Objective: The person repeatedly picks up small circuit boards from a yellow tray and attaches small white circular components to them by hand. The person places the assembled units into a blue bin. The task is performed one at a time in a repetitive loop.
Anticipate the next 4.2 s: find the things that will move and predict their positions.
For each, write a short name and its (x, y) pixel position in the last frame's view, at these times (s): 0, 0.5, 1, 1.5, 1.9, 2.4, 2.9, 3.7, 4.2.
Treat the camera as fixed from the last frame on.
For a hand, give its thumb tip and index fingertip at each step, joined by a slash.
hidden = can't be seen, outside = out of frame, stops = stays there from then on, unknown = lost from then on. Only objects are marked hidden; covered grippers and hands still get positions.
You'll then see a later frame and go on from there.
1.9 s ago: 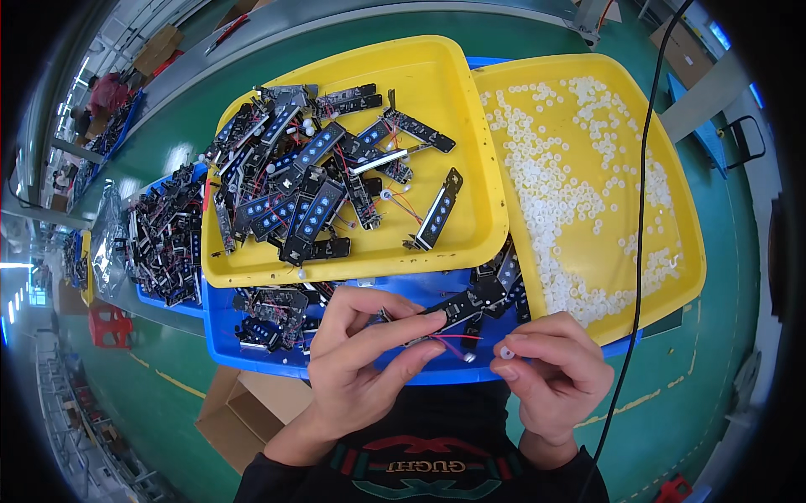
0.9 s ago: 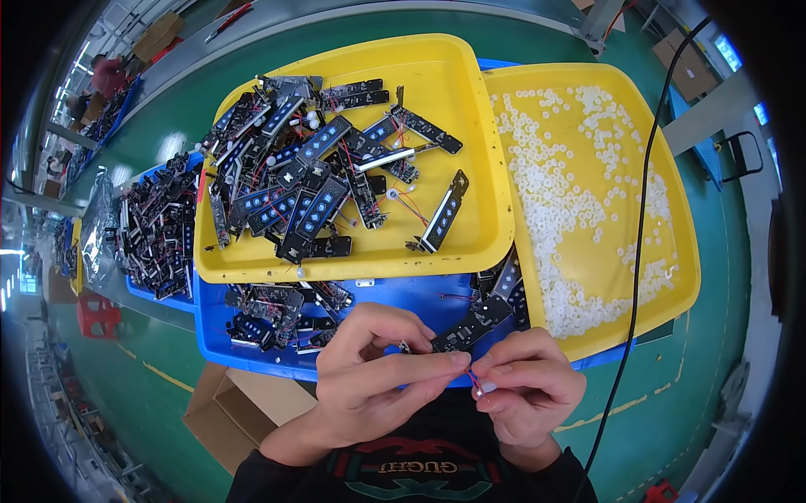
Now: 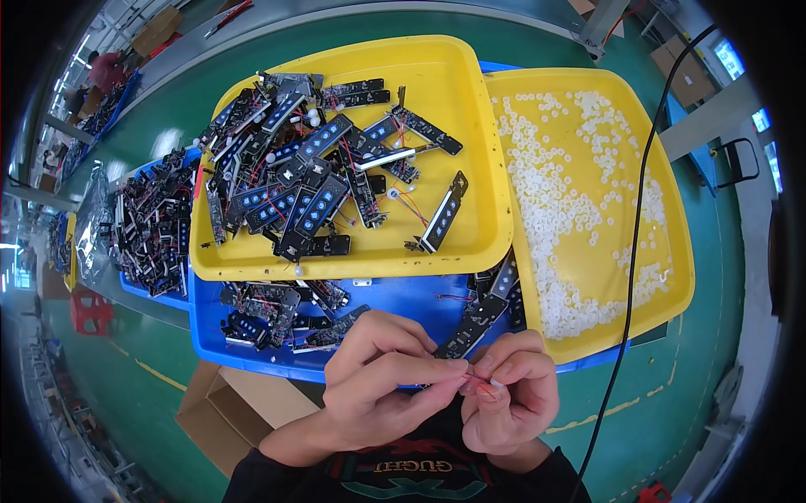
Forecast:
black circuit board with wires: (466, 332) (455, 323) (458, 309) (401, 191) (364, 121) stops
black circuit board with wires: hidden hidden hidden hidden hidden hidden (277, 315) (394, 367) (404, 364)
small white ring cap: (494, 385) (478, 361) (499, 349) hidden hidden hidden hidden hidden hidden
left hand: (459, 375)/(460, 363) (451, 371)/(442, 365) (440, 347)/(468, 340) (356, 128)/(361, 94) (391, 299)/(419, 287) (269, 314)/(251, 290) (275, 324)/(267, 304) (347, 378)/(356, 376) (408, 359)/(374, 336)
right hand: (466, 384)/(493, 375) (454, 375)/(472, 353) (484, 347)/(512, 332) (566, 286)/(581, 256) (554, 287)/(563, 277) (566, 288)/(567, 273) (603, 284)/(604, 270) (435, 373)/(442, 354) (464, 371)/(485, 352)

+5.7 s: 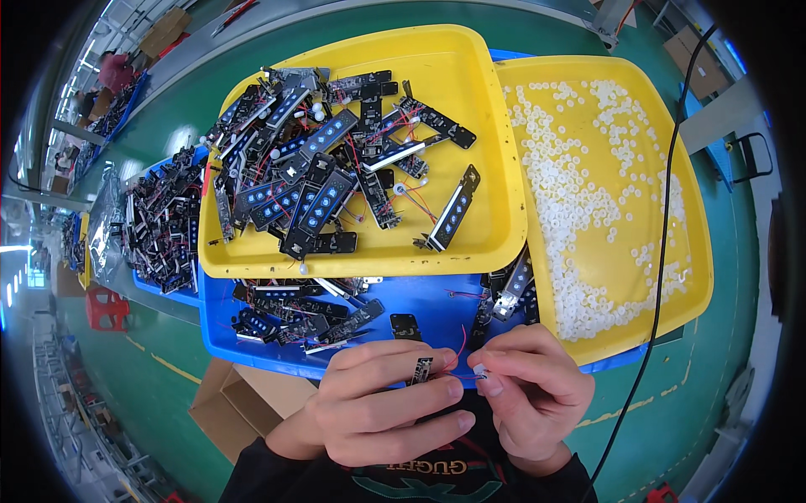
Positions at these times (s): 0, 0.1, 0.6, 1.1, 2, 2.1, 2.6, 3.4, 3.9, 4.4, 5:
black circuit board with wires: (413, 350) (412, 349) (416, 351) (402, 339) (324, 134) (326, 134) stops
black circuit board with wires: hidden hidden hidden hidden hidden hidden (312, 317) (293, 320) (374, 330) (405, 363) (402, 382)
left hand: (443, 419)/(468, 412) (443, 416)/(469, 409) (445, 415)/(470, 408) (437, 403)/(461, 392) (307, 133)/(340, 105) (304, 136)/(341, 103) (308, 350)/(306, 317) (278, 325)/(263, 299) (378, 349)/(367, 321) (418, 371)/(384, 349) (419, 378)/(373, 364)
right hand: (475, 378)/(480, 356) (471, 382)/(476, 357) (470, 384)/(517, 361) (463, 364)/(473, 349) (573, 291)/(583, 263) (573, 293)/(582, 270) (592, 296)/(598, 288) (600, 300)/(614, 277) (444, 365)/(446, 348) (429, 368)/(441, 351) (433, 365)/(439, 345)

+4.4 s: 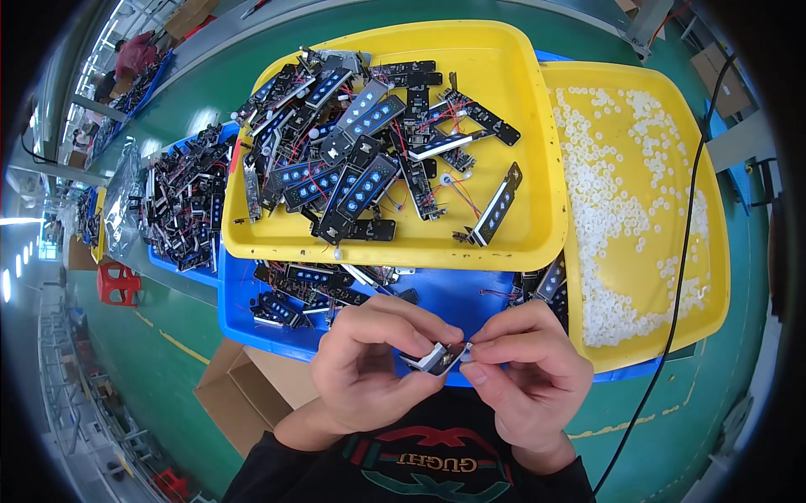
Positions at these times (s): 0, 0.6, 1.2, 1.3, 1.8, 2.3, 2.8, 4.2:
black circuit board with wires: (435, 358) (431, 377) (371, 257) (381, 191) (447, 138) stops
black circuit board with wires: hidden hidden hidden hidden hidden (386, 336) (420, 343) (424, 336)
small white ring cap: (467, 351) (478, 357) (420, 225) (417, 169) hidden hidden hidden hidden
small white ring cap: hidden hidden hidden hidden hidden (616, 303) (643, 305) (507, 340)
left hand: (449, 367)/(420, 343) (451, 374)/(409, 357) (406, 257)/(391, 219) (405, 194)/(397, 158) (385, 332)/(376, 312) (379, 326)/(367, 311) (402, 348)/(403, 336) (467, 351)/(452, 327)
right hand: (460, 364)/(477, 348) (465, 362)/(475, 342) (587, 307)/(607, 280) (621, 293)/(640, 272) (596, 316)/(608, 291) (618, 317)/(633, 307) (639, 303)/(644, 311) (502, 348)/(517, 331)

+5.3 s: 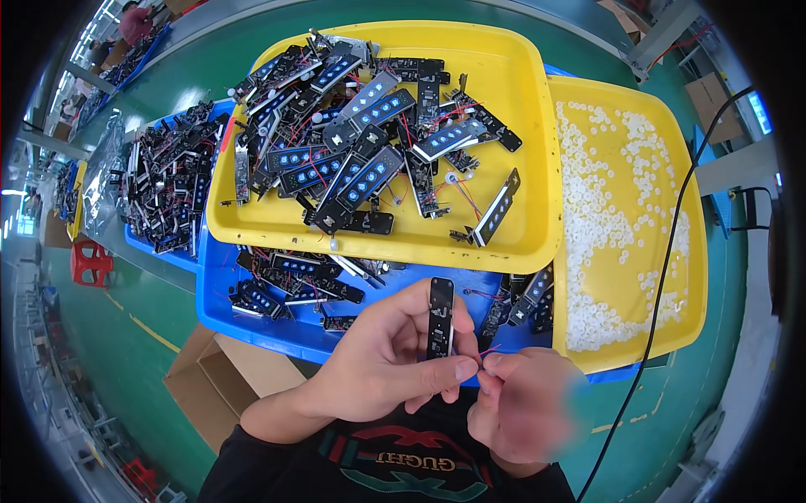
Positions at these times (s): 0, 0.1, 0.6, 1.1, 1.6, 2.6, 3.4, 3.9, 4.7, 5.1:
black circuit board with wires: (440, 323) (442, 325) (443, 316) (426, 224) (406, 137) stops
black circuit board with wires: hidden hidden hidden (372, 329) (364, 322) (443, 338) (448, 341) (444, 335) (419, 345) (427, 403)
small white ring cap: hidden hidden hidden hidden hidden hidden (490, 361) (511, 344) (477, 369) (483, 364)
left hand: (467, 371)/(464, 324) (466, 369)/(466, 323) (468, 364)/(467, 314) (432, 134)/(458, 98) (352, 342)/(358, 316) (435, 334)/(427, 317) (467, 354)/(459, 320) (461, 340)/(471, 301) (459, 368)/(435, 329) (465, 370)/(460, 360)
right hand: (466, 376)/(507, 400) (462, 380)/(505, 406) (466, 387)/(501, 395) (584, 302)/(601, 274) (589, 306)/(598, 298) (503, 372)/(522, 355) (478, 363)/(494, 348) (495, 356)/(515, 338) (469, 377)/(489, 350) (466, 372)/(483, 346)

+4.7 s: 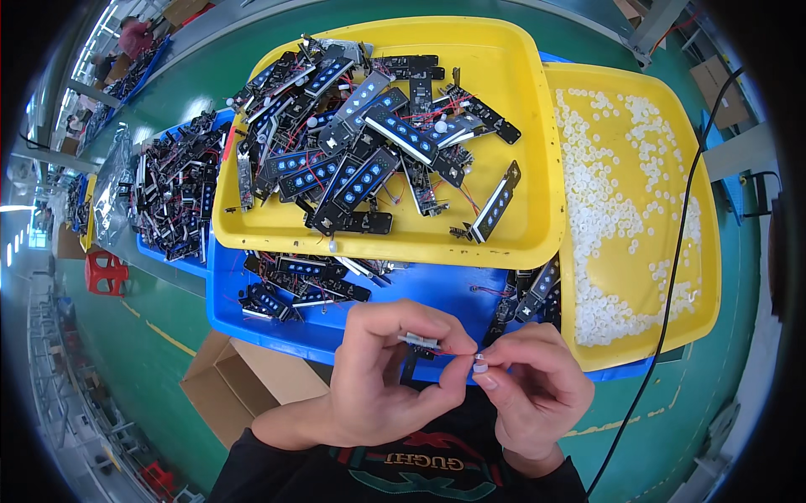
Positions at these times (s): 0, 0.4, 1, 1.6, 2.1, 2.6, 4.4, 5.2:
black circuit board with wires: (419, 343) (427, 402) (427, 372) (227, 186) (233, 202) stops
black circuit board with wires: hidden hidden hidden hidden hidden (313, 282) (437, 322) (439, 347)
small white ring cap: (480, 367) (485, 362) (512, 363) hidden hidden hidden hidden hidden
left hand: (462, 366)/(431, 327) (467, 368)/(457, 359) (465, 370)/(470, 345) (235, 189)/(219, 171) (306, 297)/(315, 268) (302, 310)/(311, 286) (439, 342)/(394, 295) (440, 363)/(378, 320)
right hand: (472, 375)/(491, 348) (469, 370)/(485, 343) (495, 364)/(516, 344) (602, 303)/(615, 286) (622, 307)/(629, 302) (624, 299)/(632, 289) (487, 388)/(499, 335) (484, 378)/(506, 348)

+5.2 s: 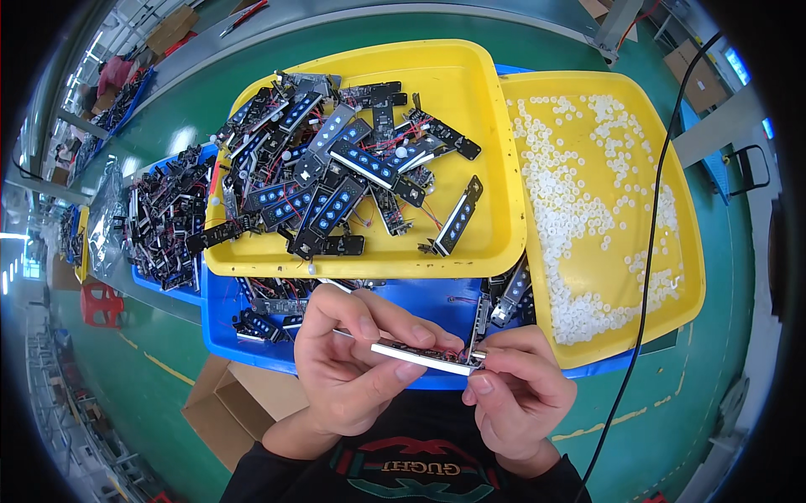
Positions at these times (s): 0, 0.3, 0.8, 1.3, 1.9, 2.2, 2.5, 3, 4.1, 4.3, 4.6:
black circuit board with wires: (416, 353) (414, 354) (411, 369) (431, 357) (374, 46) (415, 94) stops
small white ring cap: (480, 356) (486, 358) hidden hidden hidden (445, 76) stops
small white ring cap: hidden hidden hidden hidden hidden hidden hidden hidden (510, 373) (493, 364) (478, 371)
left hand: (414, 366)/(355, 331) (412, 368)/(354, 332) (406, 378)/(349, 347) (423, 372)/(390, 340) (375, 58)/(360, 46) (369, 89)/(356, 79) (366, 319)/(366, 311) (344, 325)/(355, 314) (394, 328)/(405, 278) (409, 345)/(422, 283) (433, 356)/(431, 317)
right hand: (462, 380)/(479, 350) (469, 369)/(495, 331) (460, 383)/(519, 360) (475, 385)/(504, 405) (565, 287)/(577, 255) (564, 288)/(569, 272) (565, 288)/(570, 267) (571, 290)/(576, 280) (508, 374)/(527, 364) (481, 378)/(513, 358) (466, 383)/(501, 367)

